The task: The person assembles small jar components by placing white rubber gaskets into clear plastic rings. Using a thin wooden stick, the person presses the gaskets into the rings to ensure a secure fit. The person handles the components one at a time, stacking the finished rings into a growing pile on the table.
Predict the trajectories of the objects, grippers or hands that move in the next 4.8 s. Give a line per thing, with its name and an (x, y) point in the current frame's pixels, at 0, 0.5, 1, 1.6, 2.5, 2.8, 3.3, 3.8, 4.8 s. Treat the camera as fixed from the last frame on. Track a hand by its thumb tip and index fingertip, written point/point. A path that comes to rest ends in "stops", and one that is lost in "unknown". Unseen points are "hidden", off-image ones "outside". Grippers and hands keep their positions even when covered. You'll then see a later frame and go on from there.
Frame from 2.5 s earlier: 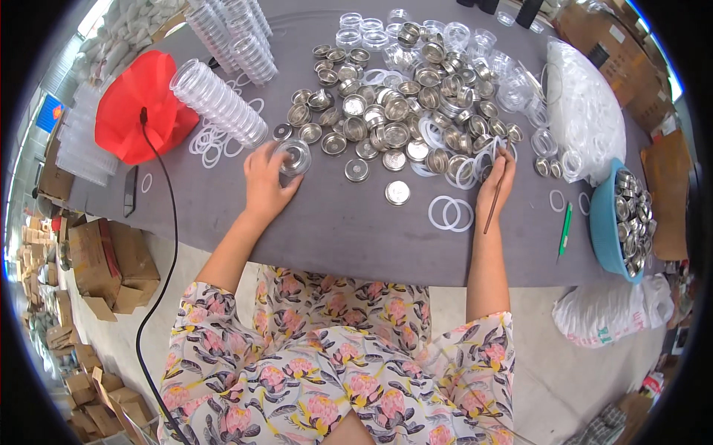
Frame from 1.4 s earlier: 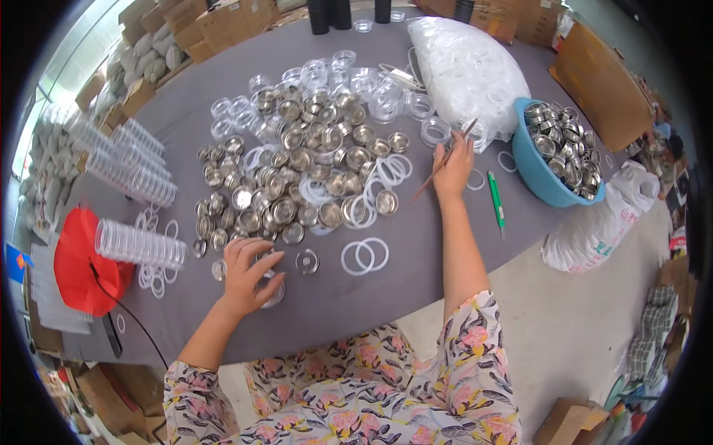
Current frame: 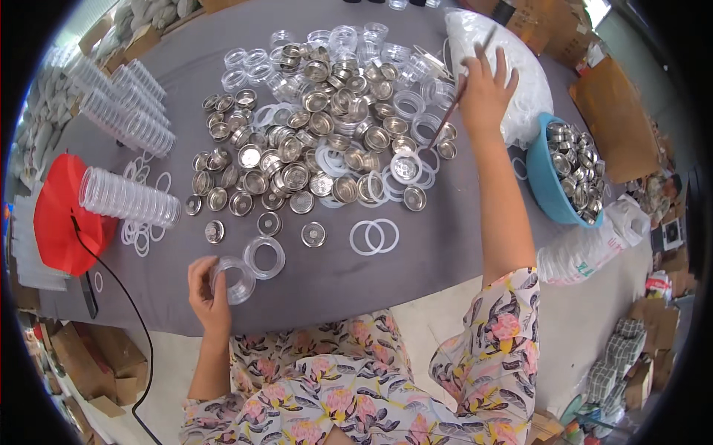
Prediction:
thin wooden stick: (459, 95) (447, 172) (358, 290) (455, 148) (418, 266) (349, 317) (337, 323) (358, 275) (367, 300)
clear plastic ring: (232, 280) (232, 282) (239, 260) (233, 249) (217, 234) stops
clear plastic ring: (428, 128) (439, 123) (315, 271) (291, 234) stops
clear plastic ring: hidden hidden hidden hidden (377, 181) (322, 303) (252, 288) (246, 258) (240, 261)
clear plastic ring: hidden hidden hidden hidden (370, 201) (322, 309) (308, 291) (277, 270) (277, 270)
clear plastic ring: hidden hidden hidden hidden hidden hidden hidden (345, 246) (332, 262)
left hand: (221, 275)/(215, 260) (254, 293)/(227, 257) (256, 282)/(231, 243) (245, 275)/(223, 243) (280, 297)/(248, 264) (309, 303)/(306, 285) (267, 307)/(233, 273) (288, 289)/(254, 246) (266, 278)/(229, 247)
right hand: (466, 76)/(466, 62) (455, 139)/(453, 130) (355, 287)/(338, 279) (444, 131)/(458, 119) (392, 217)/(413, 202) (323, 313)/(342, 296) (329, 313)/(325, 311) (343, 250)/(343, 242) (359, 286)/(356, 287)

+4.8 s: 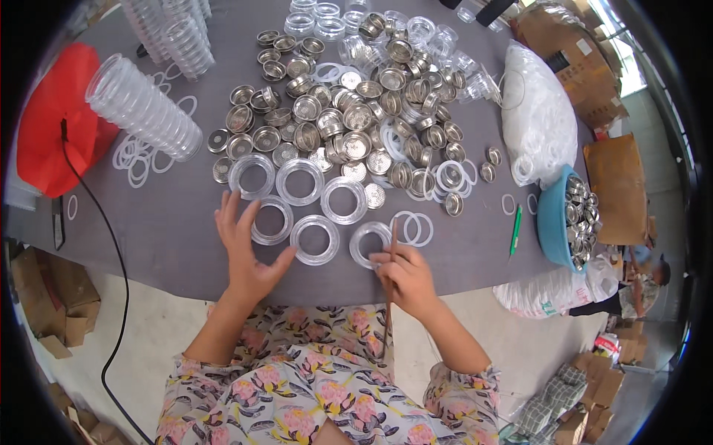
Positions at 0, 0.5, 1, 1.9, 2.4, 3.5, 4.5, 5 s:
thin wooden stick: (390, 289) (400, 289) (412, 273) (410, 276) (416, 269) (413, 274) (436, 173) (431, 156)
clear plastic ring: hidden hidden (344, 51) (225, 206) stops
clear plastic ring: hidden hidden hidden hidden (326, 49) (250, 225) hidden hidden
left hand: (292, 245)/(261, 201) (338, 112)/(346, 77) (355, 64)/(345, 53) (247, 175)/(250, 156) (325, 58)/(331, 55) (233, 266)/(244, 257) (399, 117)/(413, 75) (403, 127)/(424, 103)
right hand: (383, 274)/(383, 274) (398, 258)/(405, 261) (413, 242)/(417, 248) (415, 236)/(420, 239) (416, 238)/(420, 243) (419, 235)/(424, 235) (432, 126)/(450, 106) (451, 125)/(463, 118)

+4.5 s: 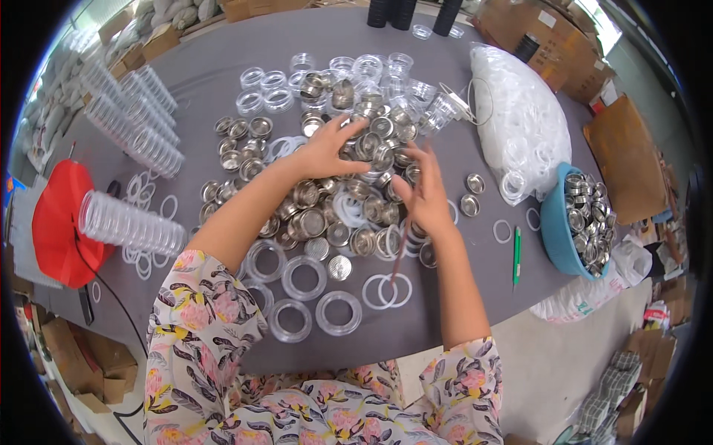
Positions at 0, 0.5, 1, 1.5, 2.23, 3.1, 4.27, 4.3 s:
thin wooden stick: (407, 228) (403, 208) (425, 231) (397, 275) (347, 388) (341, 357) (389, 348) (388, 344)
clear plastic ring: hidden hidden (401, 170) (375, 226) (328, 346) (267, 350) hidden hidden
clear plastic ring: hidden hidden hidden (397, 243) (326, 365) (322, 349) (313, 338) (313, 338)
left hand: (361, 176)/(366, 127) (367, 186)/(381, 156) (405, 193)/(395, 145) (369, 243)/(363, 237) (336, 372)/(323, 358) (288, 363)/(253, 323) (369, 284)/(375, 276) (369, 281)/(374, 275)
right hand: (392, 179)/(407, 152) (416, 169)/(429, 157) (437, 187)/(444, 179) (357, 267)/(403, 225) (323, 373)/(355, 340) (313, 356)/(340, 332) (394, 302)/(404, 299) (392, 301)/(402, 298)

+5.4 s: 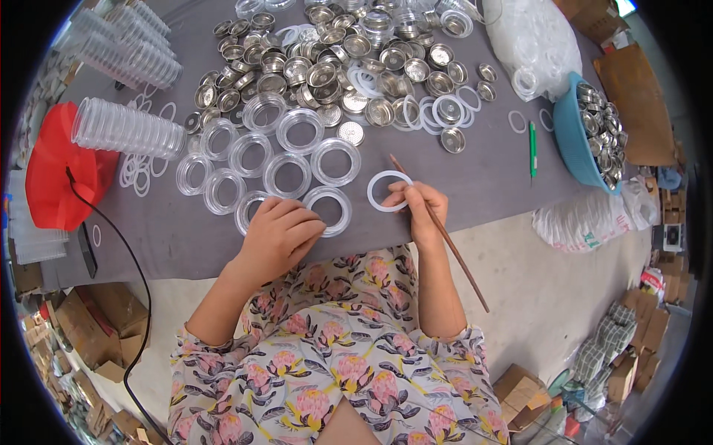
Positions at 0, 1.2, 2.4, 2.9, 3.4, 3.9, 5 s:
thin wooden stick: (440, 231) (398, 187) (407, 215) (401, 165) (404, 193) (382, 259) (410, 253)
white rubber gasket: (390, 190) (342, 161) (335, 162) stops
white rubber gasket: (411, 111) (411, 111) (297, 133) stops
white rubber gasket: hidden hidden (429, 114) (430, 111) (434, 134) (370, 169) (288, 162)
left hand: (313, 236)/(322, 224) (332, 178)/(341, 169) (278, 132)/(271, 123) (283, 141)/(281, 134) (310, 172)/(308, 164) (267, 180)/(271, 176) (267, 178)/(265, 166)
right hand: (405, 188)/(389, 188) (418, 136)/(421, 126) (403, 162)/(408, 152) (426, 131)/(430, 123) (419, 151)/(429, 151) (357, 202)/(356, 188) (370, 191)/(360, 171)

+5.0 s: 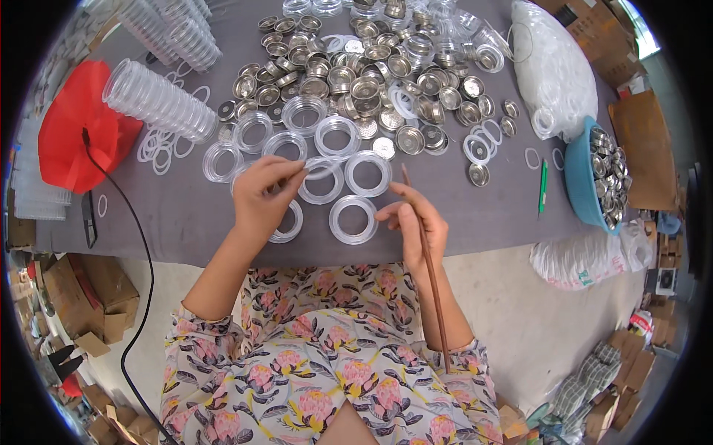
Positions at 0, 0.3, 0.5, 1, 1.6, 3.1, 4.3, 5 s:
thin wooden stick: (429, 267) (460, 220) (460, 195) (472, 194) (448, 255) (478, 199) (440, 233) (437, 240)
white rubber gasket: (323, 166) (321, 183) stops
white rubber gasket: (477, 149) (477, 149) (476, 148) (479, 140) (302, 174) (282, 220) stops
white rubber gasket: hidden hidden hidden (485, 142) (391, 185) hidden (250, 186) (250, 186)
white rubber gasket: hidden hidden hidden hidden hidden hidden (349, 179) (294, 94)
left hand: (301, 177)/(302, 165) (306, 204)/(315, 196) (315, 201)/(322, 190) (323, 194)/(331, 180) (282, 180)/(279, 167) (276, 175)/(287, 166) (326, 181)/(328, 167) (284, 109)/(281, 103)
right hand: (401, 205)/(392, 185) (448, 186)/(447, 173) (471, 167)/(479, 157) (487, 151)/(492, 145) (415, 196)/(415, 194) (465, 161)/(467, 155) (369, 195)/(369, 189) (377, 192)/(374, 186)

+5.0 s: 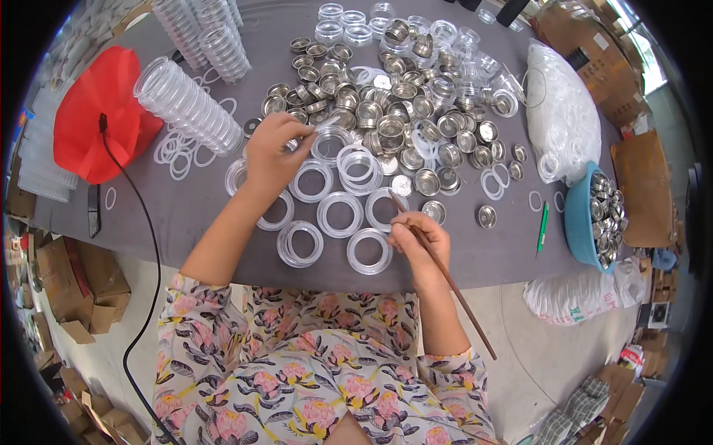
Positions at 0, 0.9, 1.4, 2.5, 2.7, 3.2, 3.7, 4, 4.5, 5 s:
thin wooden stick: (446, 276) (475, 294) (464, 295) (432, 274) (428, 282) (430, 281) (391, 319) (496, 281) (479, 215) (483, 216)
white rubber gasket: (324, 125) (293, 145) (278, 156) stops
white rubber gasket: hidden hidden hidden (369, 201) (303, 183) (246, 176) (325, 242) (476, 208) hidden hidden
left hand: (312, 137)/(311, 131) (343, 152)/(339, 145) (267, 168)/(267, 165) (344, 208)/(351, 188) (283, 194)/(287, 179) (238, 194)/(243, 183) (298, 239)/(300, 231) (307, 240)/(317, 220) (286, 237)/(294, 226) (292, 245)/(300, 237)
right hand: (394, 228)/(391, 222) (449, 246)/(449, 240) (436, 248)/(434, 242) (387, 211)/(391, 204) (378, 225)/(381, 217) (387, 230)/(389, 224) (343, 250)/(348, 219) (480, 211)/(474, 219) (497, 188)/(502, 184) (504, 185)/(510, 182)

